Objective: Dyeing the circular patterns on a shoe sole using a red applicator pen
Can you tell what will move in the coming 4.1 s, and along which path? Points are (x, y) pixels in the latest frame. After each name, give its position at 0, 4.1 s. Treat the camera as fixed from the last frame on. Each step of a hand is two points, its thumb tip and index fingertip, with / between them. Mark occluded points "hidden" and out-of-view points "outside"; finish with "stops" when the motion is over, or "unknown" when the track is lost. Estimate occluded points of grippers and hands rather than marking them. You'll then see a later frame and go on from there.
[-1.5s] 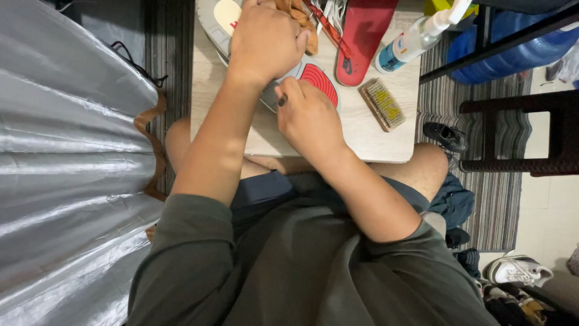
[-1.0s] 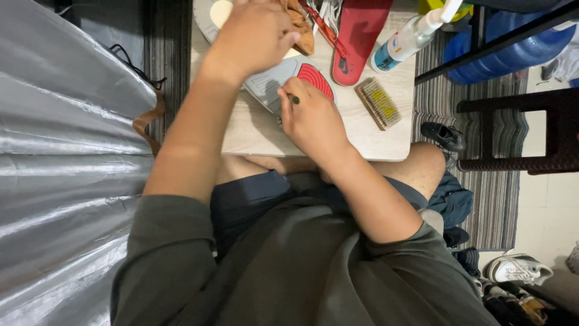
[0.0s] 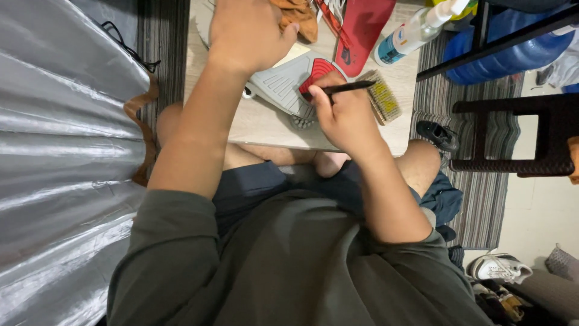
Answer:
black applicator pen: (339, 89) (338, 76)
right hand: (314, 88)/(313, 95) (307, 80)/(307, 83)

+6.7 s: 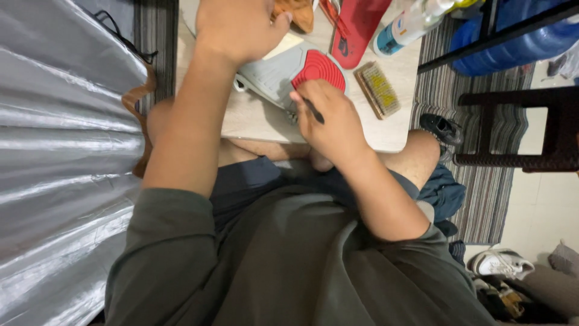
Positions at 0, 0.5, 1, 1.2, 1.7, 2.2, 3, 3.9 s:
black applicator pen: (310, 106) (320, 97) (329, 99) (328, 78) (323, 79) (331, 76) (339, 79) (330, 85)
left hand: (288, 16)/(263, 18) (291, 15)/(265, 16) (290, 13)/(265, 17) (288, 12)/(265, 19) (279, 6)/(264, 20) stops
right hand: (296, 94)/(300, 99) (299, 89)/(301, 92) (305, 91)/(303, 93) (303, 82)/(300, 82) (300, 82)/(298, 82) (307, 75)/(299, 82) (313, 81)/(312, 87) (305, 85)/(307, 92)

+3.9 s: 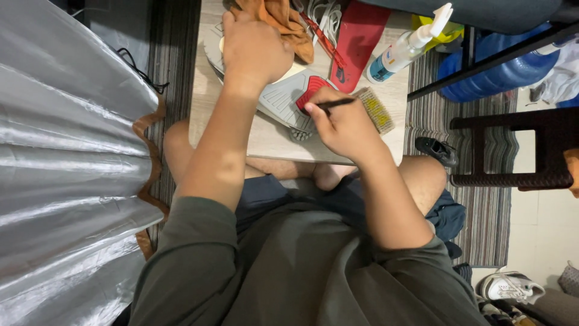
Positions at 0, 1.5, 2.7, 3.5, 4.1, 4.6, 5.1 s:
black applicator pen: (331, 104) (342, 110) (317, 101) (325, 105) (326, 108) (325, 88) (320, 95)
right hand: (309, 104)/(310, 110) (318, 113)/(320, 117) (299, 102)/(303, 103) (303, 108)/(305, 107) (306, 110)/(307, 112) (302, 96)/(305, 98) (300, 103)/(303, 105)

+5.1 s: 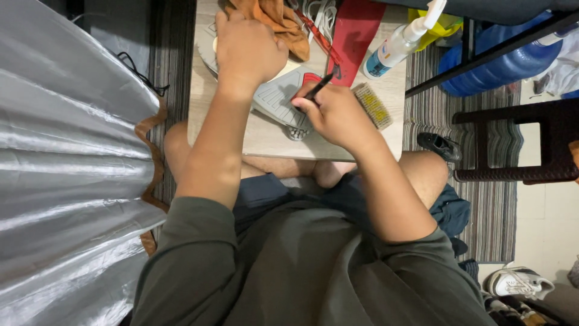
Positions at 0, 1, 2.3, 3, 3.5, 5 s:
black applicator pen: (314, 91) (340, 101) (373, 104) (361, 123) (337, 115) (343, 118)
right hand: (294, 101)/(298, 103) (313, 109)/(312, 111) (345, 107)/(336, 110) (336, 121)/(341, 120) (314, 116)/(316, 116) (319, 115)/(320, 119)

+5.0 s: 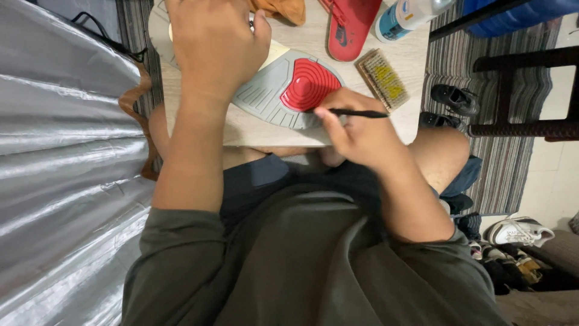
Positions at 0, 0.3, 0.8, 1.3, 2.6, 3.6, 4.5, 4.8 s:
black applicator pen: (348, 112) (356, 110) (365, 107) (362, 111) (353, 120) (363, 119) (320, 108) (317, 89)
right hand: (319, 110)/(320, 113) (324, 110)/(326, 109) (333, 106)/(336, 107) (332, 109)/(335, 111) (322, 114)/(325, 114) (332, 111)/(334, 113) (292, 98)/(300, 111) (291, 87)/(297, 99)

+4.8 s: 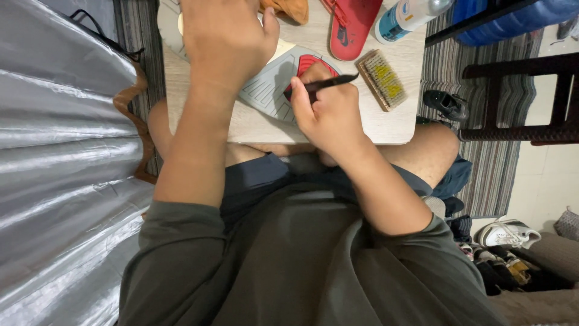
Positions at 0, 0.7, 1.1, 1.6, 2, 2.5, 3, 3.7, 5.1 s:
black applicator pen: (322, 84) (361, 111) (353, 103) (372, 110) (352, 108) (363, 113) (352, 111) (347, 78) (339, 145)
right hand: (297, 82)/(302, 94) (327, 105)/(335, 112) (320, 102)/(326, 110) (339, 101)/(345, 111) (319, 103)/(324, 111) (336, 102)/(341, 112) (324, 102)/(330, 111) (317, 92)/(325, 95) (320, 122)/(323, 125)

